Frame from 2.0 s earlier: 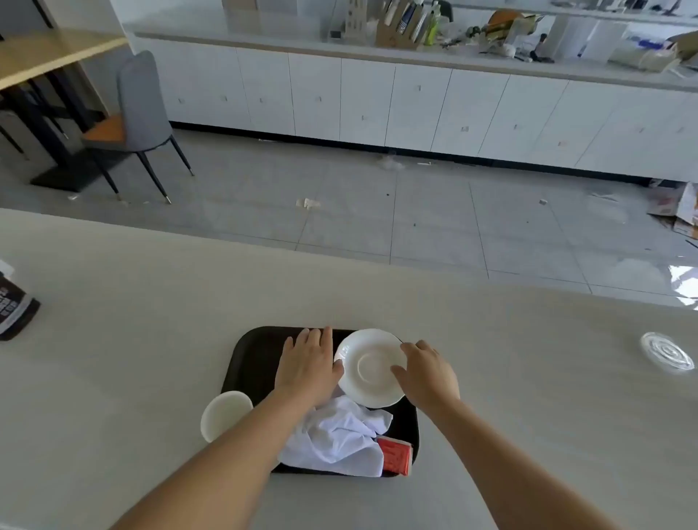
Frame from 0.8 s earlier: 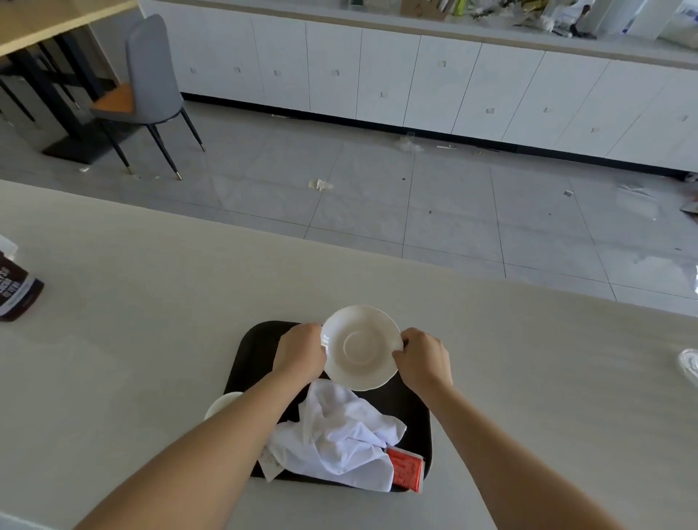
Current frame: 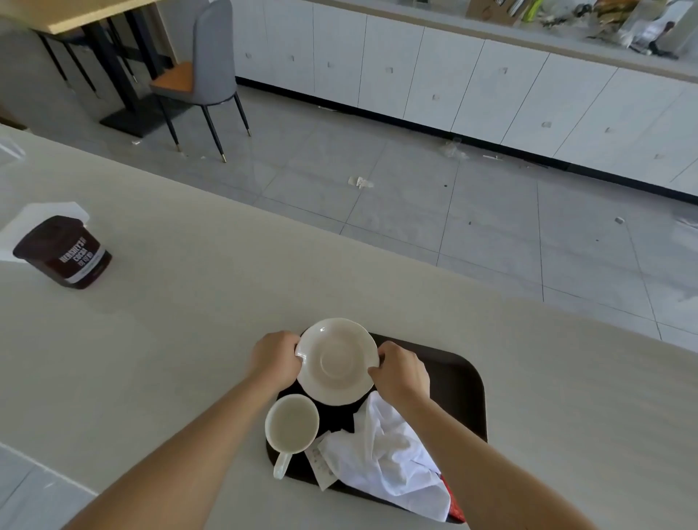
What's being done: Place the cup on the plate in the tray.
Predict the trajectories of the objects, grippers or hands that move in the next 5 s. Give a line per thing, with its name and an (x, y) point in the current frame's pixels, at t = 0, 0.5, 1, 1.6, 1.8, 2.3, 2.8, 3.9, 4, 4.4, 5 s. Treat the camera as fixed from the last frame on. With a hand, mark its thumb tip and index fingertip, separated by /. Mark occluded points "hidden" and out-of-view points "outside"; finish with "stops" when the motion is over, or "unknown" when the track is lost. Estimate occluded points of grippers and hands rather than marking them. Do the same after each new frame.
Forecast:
white cup with handle: (292, 425) (292, 425) (292, 425) (292, 425) (292, 425) (292, 425) (292, 426) (335, 353) stops
left hand: (289, 359)/(291, 361) (284, 368)/(282, 367) (286, 370)/(285, 372) (265, 372)/(283, 363) (252, 384)/(258, 366) (253, 385)/(258, 361) stops
right hand: (378, 369)/(380, 368) (383, 371)/(380, 369) (378, 368)/(385, 377) (372, 370)/(368, 373) (335, 391)/(336, 396) (272, 457)/(294, 480) (289, 462)/(296, 487) (331, 377)/(330, 396) stops

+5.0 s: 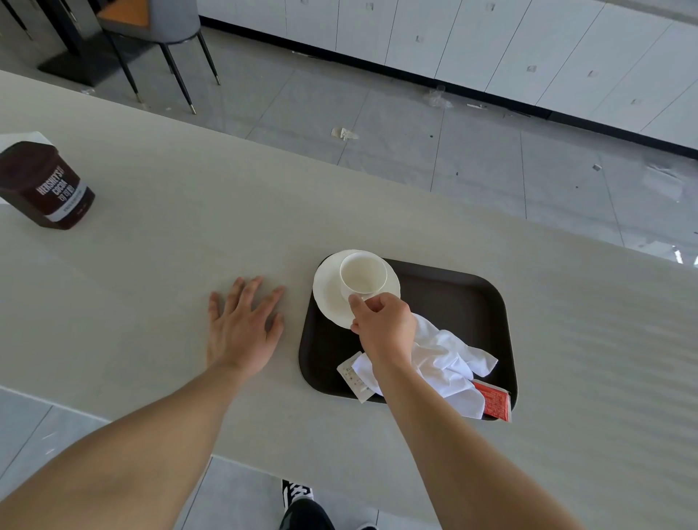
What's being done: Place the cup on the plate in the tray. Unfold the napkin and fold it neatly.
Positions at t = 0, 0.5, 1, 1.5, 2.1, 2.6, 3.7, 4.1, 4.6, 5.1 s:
white cloth napkin: (442, 363) (442, 363) (442, 363) (469, 372) outside outside outside outside outside outside
left hand: (276, 314)/(277, 287) (276, 315)/(277, 289) (280, 324)/(279, 293) (390, 374)/(394, 359) (602, 357)/(628, 333) (613, 428)/(600, 431) (569, 440)/(570, 423) (608, 430)/(598, 431) (615, 397)/(588, 381) (615, 365)/(624, 362)
right hand: (357, 294)/(361, 314) (373, 293)/(376, 293) (400, 352)/(412, 313) (442, 359)/(435, 338) (676, 362)/(678, 331) (676, 425)/(696, 467) outside outside outside (695, 399)/outside

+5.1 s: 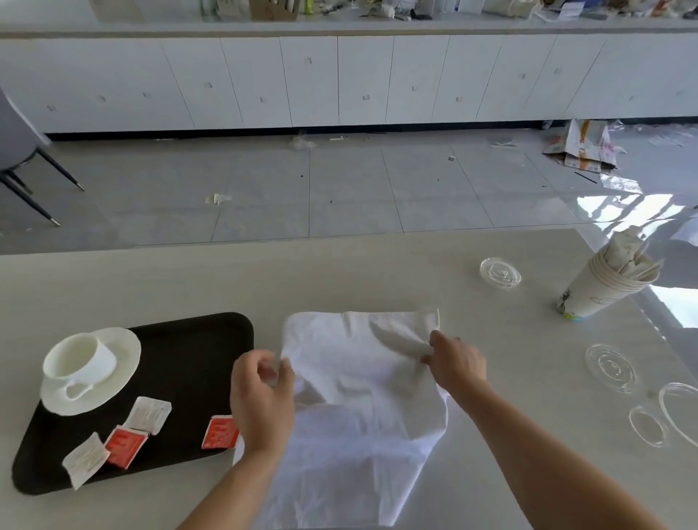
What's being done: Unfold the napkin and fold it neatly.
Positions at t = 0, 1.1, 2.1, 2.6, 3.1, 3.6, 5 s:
white cloth napkin: (354, 413) (365, 421) (362, 417) (365, 420) (377, 411) (380, 405) (389, 395)
left hand: (288, 362)/(281, 359) (343, 394)/(349, 372) (340, 403)/(329, 363) (341, 403)/(328, 364) (339, 407)/(327, 365) (349, 373)/(339, 341) (345, 350)/(331, 315)
right hand: (430, 355)/(440, 354) (446, 376)/(451, 376) (393, 415)/(386, 395) (507, 388)/(497, 394) (502, 474)/(518, 447) (406, 347)/(416, 319) (419, 340)/(430, 310)

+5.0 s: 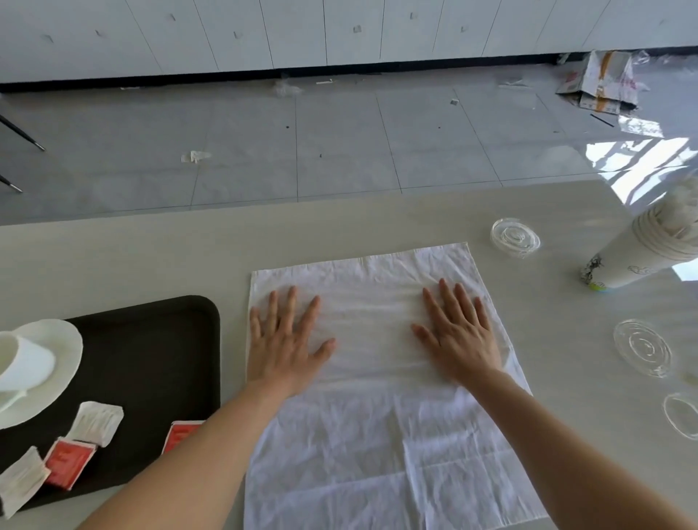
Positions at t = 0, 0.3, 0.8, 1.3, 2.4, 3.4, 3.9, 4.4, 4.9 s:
white cloth napkin: (382, 388) (384, 386) (378, 398) (390, 397) (401, 416) (389, 363) (386, 337) (384, 349) (384, 349)
left hand: (330, 337)/(312, 295) (329, 335)/(310, 294) (332, 415)/(318, 359) (303, 496)/(306, 470) outside (254, 348)/(255, 339) (276, 275)/(280, 275) (328, 350)/(312, 315) (313, 382)/(292, 345)
right hand: (417, 322)/(430, 285) (417, 321)/(431, 284) (451, 409)/(469, 357) (498, 480)/(502, 445) outside (534, 339)/(519, 338) (485, 268)/(475, 267) (383, 338)/(386, 304) (444, 381)/(455, 338)

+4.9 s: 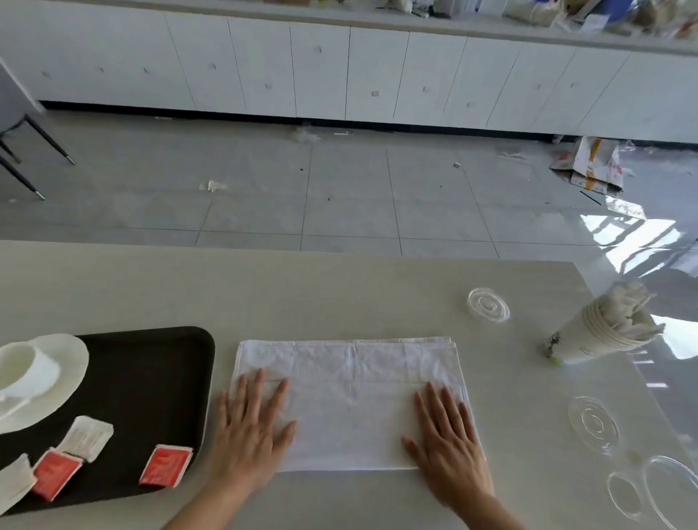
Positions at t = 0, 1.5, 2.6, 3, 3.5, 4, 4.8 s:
white cloth napkin: (352, 404) (407, 423) (414, 412) (379, 425) (379, 425) (372, 426) (377, 450)
left hand: (290, 422)/(277, 383) (386, 408)/(395, 409) (404, 440)/(392, 400) (379, 462)/(353, 418) outside/(335, 517) (324, 510)/(325, 516) (321, 501)/(329, 502)
right hand: (410, 434)/(425, 394) (377, 346)/(392, 372) (463, 401)/(473, 371) (420, 452)/(430, 405) (422, 509)/(421, 469) (446, 505)/(430, 473) (443, 469)/(450, 468)

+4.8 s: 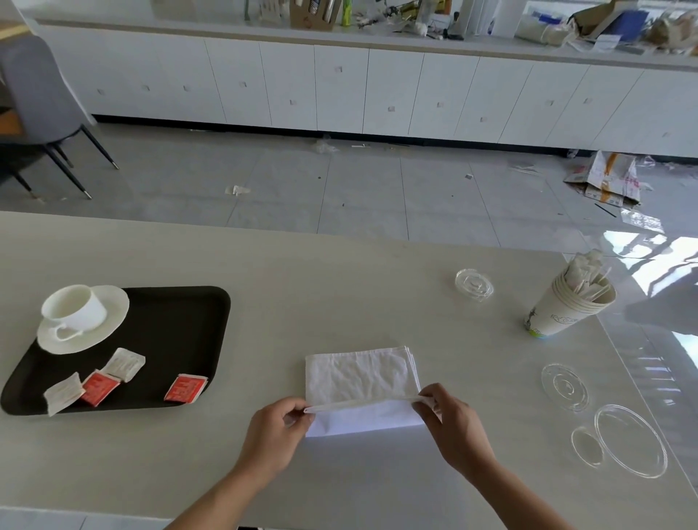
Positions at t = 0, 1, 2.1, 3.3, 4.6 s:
white cloth napkin: (363, 393) (359, 375) (332, 378) (327, 377) (355, 364)
left hand: (310, 419)/(316, 418) (303, 352)/(304, 353) (318, 386)/(307, 356) (280, 381)/(279, 387) (377, 368)/(377, 376)
right hand: (417, 405)/(423, 405) (398, 347)/(403, 346) (332, 381)/(339, 348) (310, 395)/(317, 375) (389, 385)/(387, 394)

